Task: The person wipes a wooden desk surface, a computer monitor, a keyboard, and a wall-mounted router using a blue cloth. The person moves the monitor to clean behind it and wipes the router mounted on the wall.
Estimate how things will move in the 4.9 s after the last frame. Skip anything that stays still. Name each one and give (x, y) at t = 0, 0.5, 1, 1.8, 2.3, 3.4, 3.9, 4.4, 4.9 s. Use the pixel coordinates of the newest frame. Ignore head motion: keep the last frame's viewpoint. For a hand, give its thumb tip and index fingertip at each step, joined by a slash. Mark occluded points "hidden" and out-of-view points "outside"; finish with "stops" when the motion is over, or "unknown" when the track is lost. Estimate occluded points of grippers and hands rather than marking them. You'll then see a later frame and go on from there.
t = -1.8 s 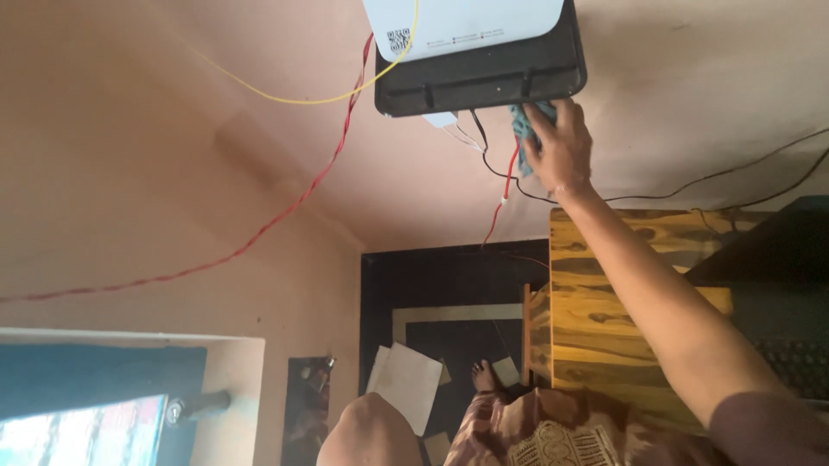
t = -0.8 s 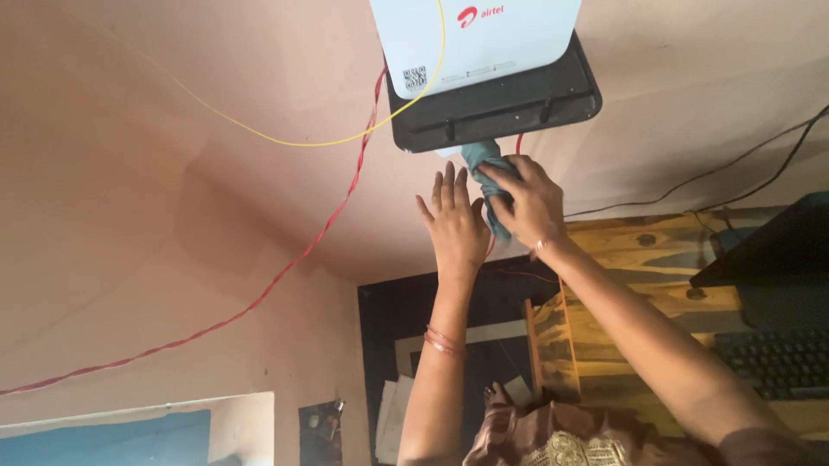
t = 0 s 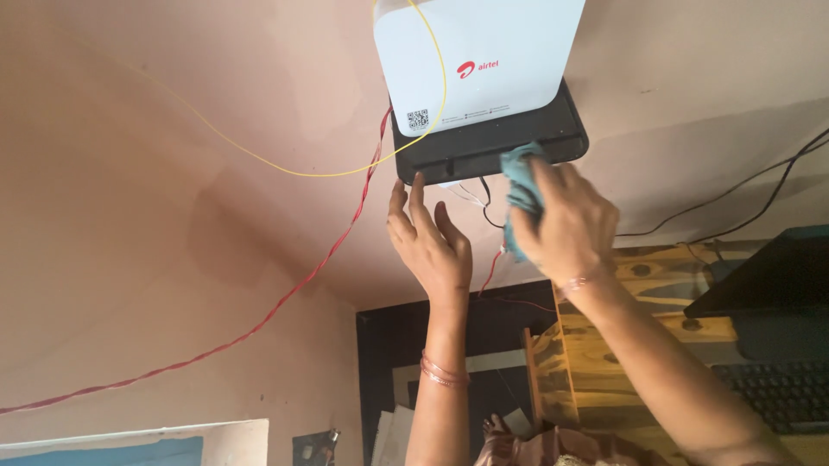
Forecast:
blue cloth: (522, 188) (518, 198) (584, 139) (535, 264) (565, 286) (589, 317) (623, 335) (582, 349) (452, 119)
left hand: (438, 207)/(418, 176) (438, 206)/(415, 175) (423, 220)/(399, 198) (492, 232)/(477, 207) (525, 246)/(525, 245) (605, 289)/(615, 285) (601, 348)/(575, 318) (589, 343)/(578, 317) (429, 189)/(430, 179)
right hand: (519, 198)/(533, 164) (511, 189)/(526, 165) (557, 183)/(566, 139) (540, 254)/(529, 221) (576, 261)/(576, 252) (578, 340)/(577, 316) (637, 335)/(652, 314) (566, 357)/(553, 335) (507, 140)/(455, 106)

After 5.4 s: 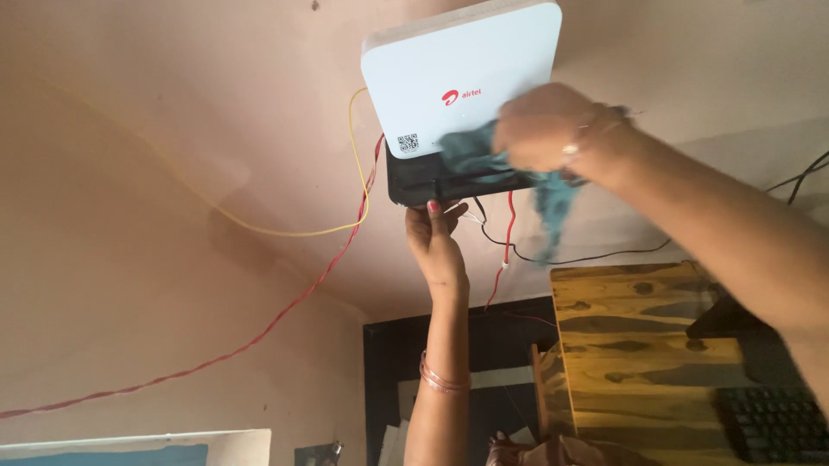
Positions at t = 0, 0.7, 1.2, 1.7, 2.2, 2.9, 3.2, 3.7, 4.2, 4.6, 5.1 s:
blue cloth: (505, 162) (575, 146) (670, 133) (574, 141) (577, 160) (540, 227) (574, 250) (526, 228) (456, 229) (494, 208) (528, 198)
left hand: (432, 201)/(435, 192) (436, 199)/(436, 187) (435, 201)/(431, 186) (436, 201)/(428, 185) (433, 199)/(428, 186) (431, 199)/(428, 187) (430, 199)/(426, 185) (431, 198)/(437, 190) (439, 207)/(441, 203) (439, 200)/(444, 198) (401, 207)/(416, 194)
right hand: (523, 151)/(518, 152) (567, 121)/(570, 124) (691, 138)/(663, 116) (595, 139)/(560, 119) (614, 177)/(569, 168) (531, 236)/(531, 210) (562, 212)/(565, 186) (513, 221)/(514, 183) (450, 229)/(447, 196) (488, 226)/(495, 186) (536, 202)/(546, 169)

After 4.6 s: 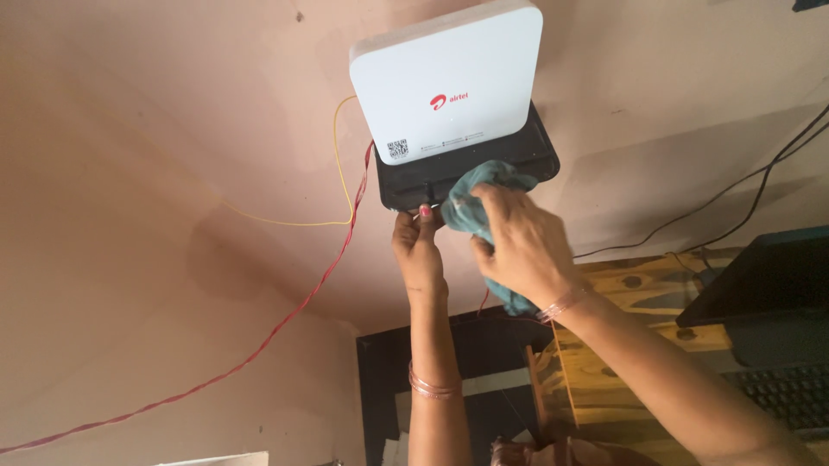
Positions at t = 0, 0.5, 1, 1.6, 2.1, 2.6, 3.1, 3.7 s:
blue cloth: (482, 214) (514, 202) (380, 264) (378, 214) (390, 250) (405, 222) (425, 250) (474, 261)
left hand: (426, 208)/(431, 206) (389, 218)/(403, 204) (382, 269)/(375, 246) (373, 212)/(383, 173) (384, 235)/(392, 206) (401, 236)/(404, 203) (418, 246)/(418, 204) (456, 231)/(440, 198)
right hand: (477, 232)/(482, 192) (523, 206)/(531, 172) (423, 291)/(401, 235) (508, 194)/(523, 146) (506, 196)/(513, 153) stops

